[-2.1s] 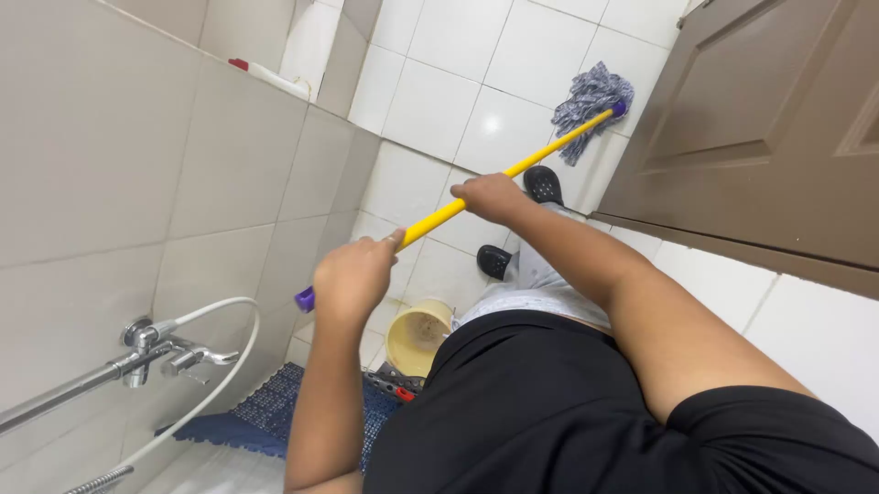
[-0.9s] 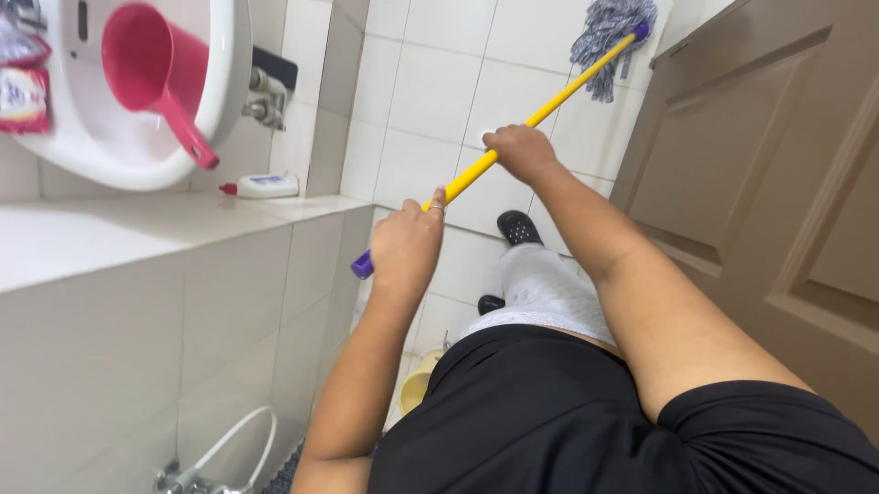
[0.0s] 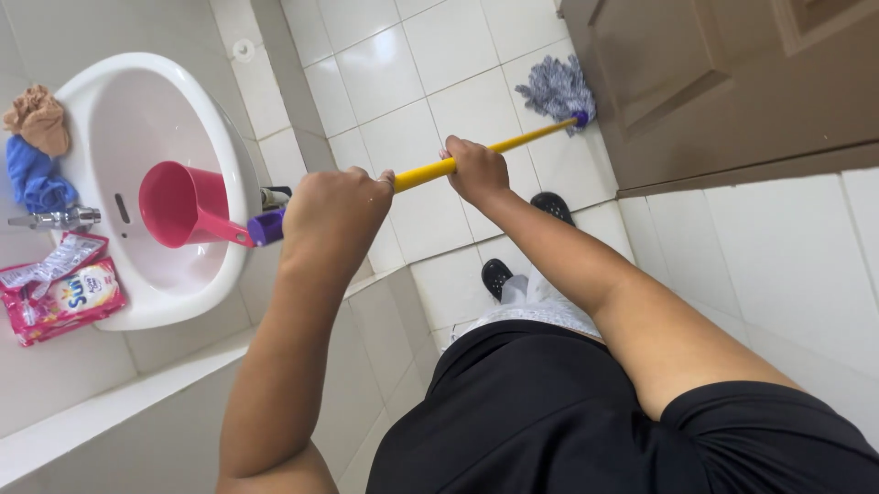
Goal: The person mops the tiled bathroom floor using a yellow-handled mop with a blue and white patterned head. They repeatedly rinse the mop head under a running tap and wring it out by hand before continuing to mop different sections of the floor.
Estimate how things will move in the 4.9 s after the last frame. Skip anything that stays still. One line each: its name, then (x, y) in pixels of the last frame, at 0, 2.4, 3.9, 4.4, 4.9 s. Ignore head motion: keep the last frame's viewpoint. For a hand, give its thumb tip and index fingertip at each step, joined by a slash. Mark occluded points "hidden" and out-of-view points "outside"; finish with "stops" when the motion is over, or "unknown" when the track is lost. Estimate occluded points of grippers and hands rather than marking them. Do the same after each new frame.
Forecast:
yellow-handled mop with blue and white head: (501, 147) (564, 243) (603, 232) (437, 221) (407, 160)
left hand: (375, 194)/(374, 183) (641, 251)/(627, 229) (710, 261)/(700, 229) (458, 215)/(446, 212) (423, 168)/(411, 169)
right hand: (443, 153)/(454, 158) (870, 196)/(854, 228) unknown

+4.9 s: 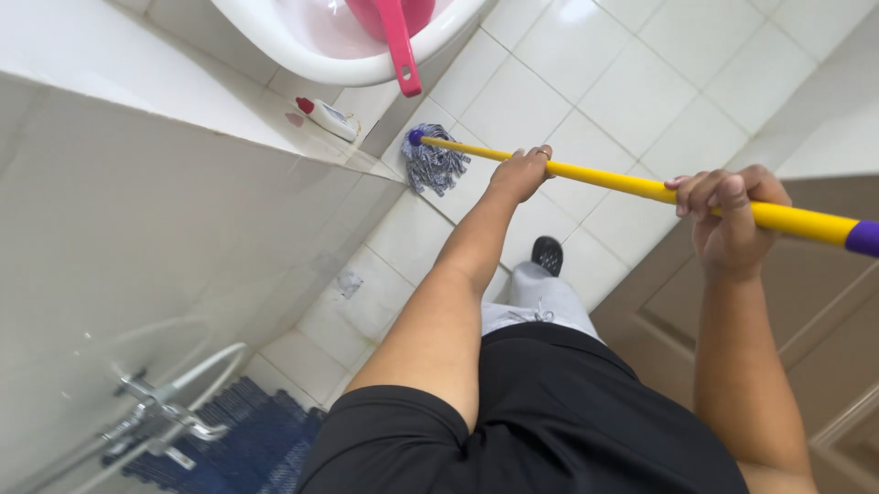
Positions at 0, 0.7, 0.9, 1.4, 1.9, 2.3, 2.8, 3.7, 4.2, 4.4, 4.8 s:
yellow-handled mop with blue and white head: (570, 172) (615, 167) (609, 187) (564, 264) (542, 285) (547, 288) (505, 309) (438, 325) (399, 346) (386, 340) (368, 335)
left hand: (551, 174)/(542, 162) (623, 171)/(600, 158) (620, 195)/(594, 183) (565, 267)/(553, 250) (521, 295)/(505, 289) (534, 303)/(511, 307) (478, 326)/(456, 326) (407, 341)/(389, 343) (275, 433)/(300, 386) (268, 394)/(281, 367) (264, 399)/(272, 385)
right hand: (733, 178)/(719, 208) outside (724, 229)/(724, 217) (588, 269)/(592, 267) (669, 272)/(665, 249) (620, 282)/(606, 252) (530, 308)/(533, 297) (455, 326)/(468, 306) (437, 339)/(454, 321) (434, 332)/(445, 314) (428, 311)/(435, 296)

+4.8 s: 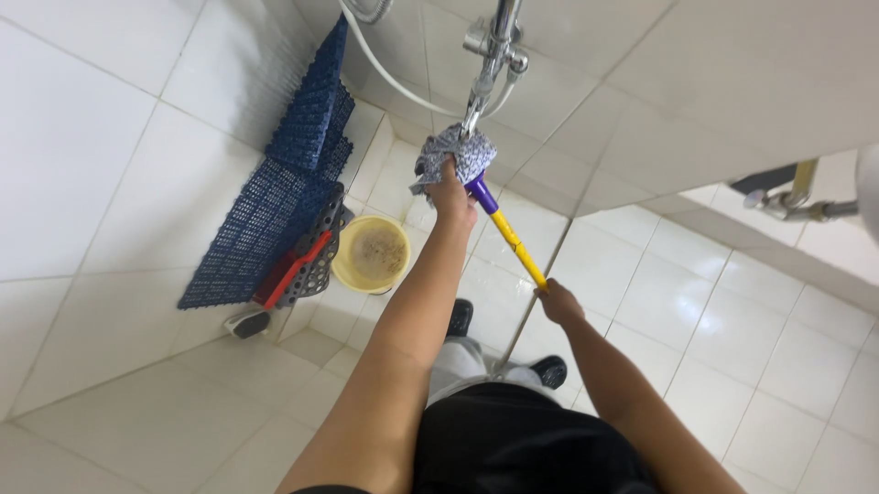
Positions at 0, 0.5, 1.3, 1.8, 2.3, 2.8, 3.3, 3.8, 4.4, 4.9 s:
yellow-handled mop with blue and white head: (515, 242) (502, 242) (494, 244) (490, 251) (486, 252) (496, 257) (497, 268) stops
left hand: (449, 156)/(449, 156) (443, 163)/(434, 164) (448, 161)/(438, 159) (445, 176)/(441, 169) (450, 152)/(418, 140) (465, 152)/(469, 156) (457, 153)/(455, 150) (441, 165)/(424, 140) (419, 145)/(428, 148) (445, 151)/(432, 134)
right hand: (534, 289)/(544, 290) (500, 172)/(515, 155) (494, 120)/(502, 97) (453, 161)/(462, 152) (473, 146)/(468, 152) (489, 142)/(478, 148) (461, 161)/(485, 145) (475, 151)/(471, 152) (484, 154)/(478, 155) (491, 155)/(490, 158)

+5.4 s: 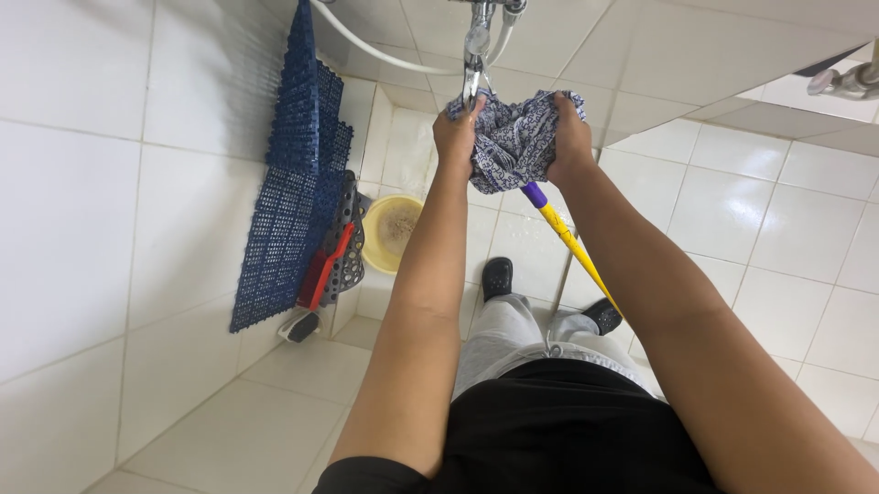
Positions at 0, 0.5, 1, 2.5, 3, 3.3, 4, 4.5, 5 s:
yellow-handled mop with blue and white head: (554, 220) (540, 223) (533, 223) (525, 220) (515, 217) (518, 219) (530, 226) (521, 207) (535, 218)
left hand: (485, 102)/(479, 104) (428, 118)/(442, 113) (442, 125)/(412, 128) (437, 112)/(452, 112) (463, 135)/(455, 121) (448, 137)/(441, 133) (449, 127)/(457, 122) (493, 128)/(465, 96) (493, 98)/(457, 91)
right hand: (558, 91)/(541, 103) (478, 129)/(479, 111) (492, 116)/(488, 110) (472, 128)/(504, 103) (499, 122)/(493, 117) (498, 132)/(514, 102) (483, 129)/(486, 112) (495, 101)/(499, 101) (506, 108)/(516, 100)

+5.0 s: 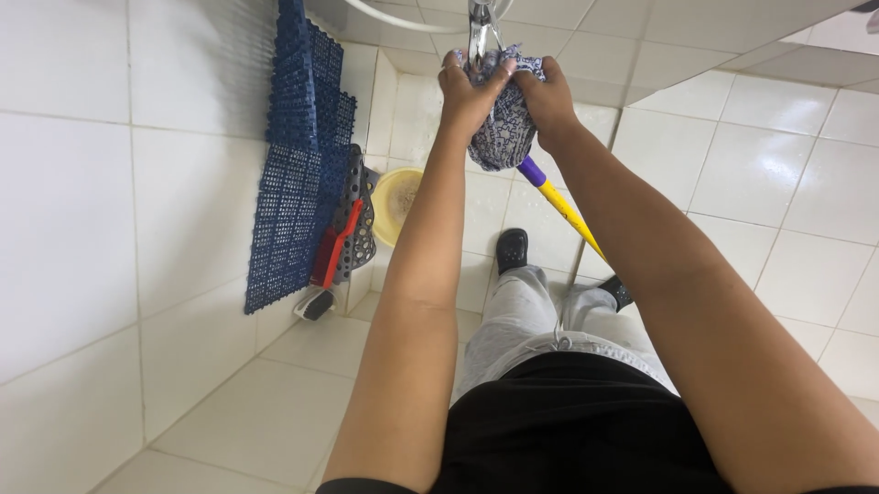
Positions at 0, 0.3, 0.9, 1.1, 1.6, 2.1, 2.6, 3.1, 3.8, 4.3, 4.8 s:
yellow-handled mop with blue and white head: (551, 193) (550, 201) (556, 195) (556, 194) (537, 172) (515, 167) (526, 153) (549, 176) (543, 196) (533, 202) (541, 203)
left hand: (503, 61)/(463, 56) (513, 97)/(497, 74) (456, 51)/(475, 71) (446, 62)/(468, 72) (422, 65)/(445, 67) (500, 115)/(434, 98) (470, 84)/(455, 80) (495, 98)/(467, 91) (447, 82)/(468, 81) (443, 87)/(435, 66) (465, 83)/(469, 83)
right hand: (518, 72)/(529, 62) (527, 62)/(515, 70) (570, 102)/(571, 63) (581, 95)/(581, 79) (512, 51)/(499, 67) (495, 54)/(482, 81) (484, 54)/(510, 39) (509, 71)/(526, 74) (494, 67)/(498, 53) (478, 84)/(473, 82) (495, 86)/(501, 54)

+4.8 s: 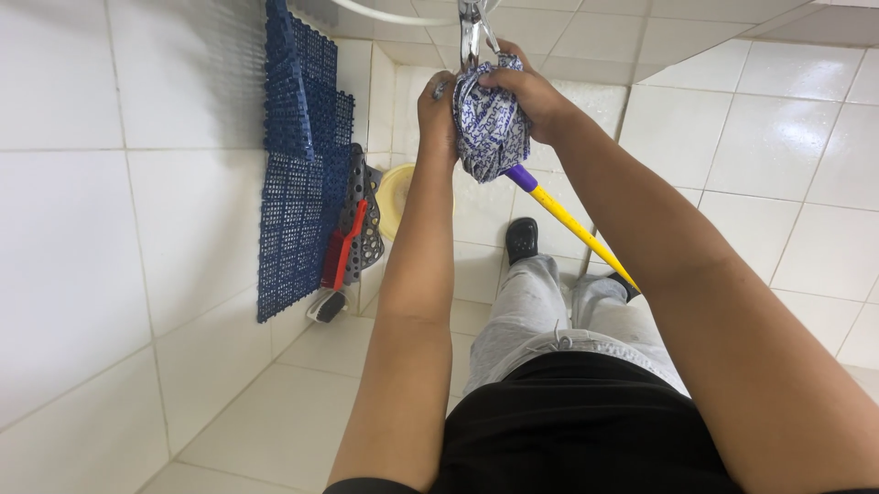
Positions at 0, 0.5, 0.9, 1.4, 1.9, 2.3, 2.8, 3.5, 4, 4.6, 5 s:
yellow-handled mop with blue and white head: (541, 196) (543, 187) (523, 186) (537, 195) (535, 195) (543, 190) (545, 189) (537, 175) (506, 157) (522, 163) (532, 169)
left hand: (456, 76)/(460, 75) (464, 71)/(462, 70) (481, 107)/(441, 74) (477, 102)/(462, 89) (476, 118)/(463, 67) (479, 99)/(478, 70) (482, 100)/(477, 61) (461, 70)/(454, 57) (442, 88)/(423, 82) (423, 82)/(443, 77) (497, 83)/(457, 50)
right hand: (484, 78)/(490, 43) (504, 41)/(497, 69) (480, 44)/(461, 76) (483, 50)/(478, 65) (482, 63)/(476, 68) (498, 48)/(506, 37) (500, 44)/(481, 63) (487, 75)/(496, 38) (472, 46)/(474, 42) (502, 39)/(499, 52) (520, 48)/(521, 51)

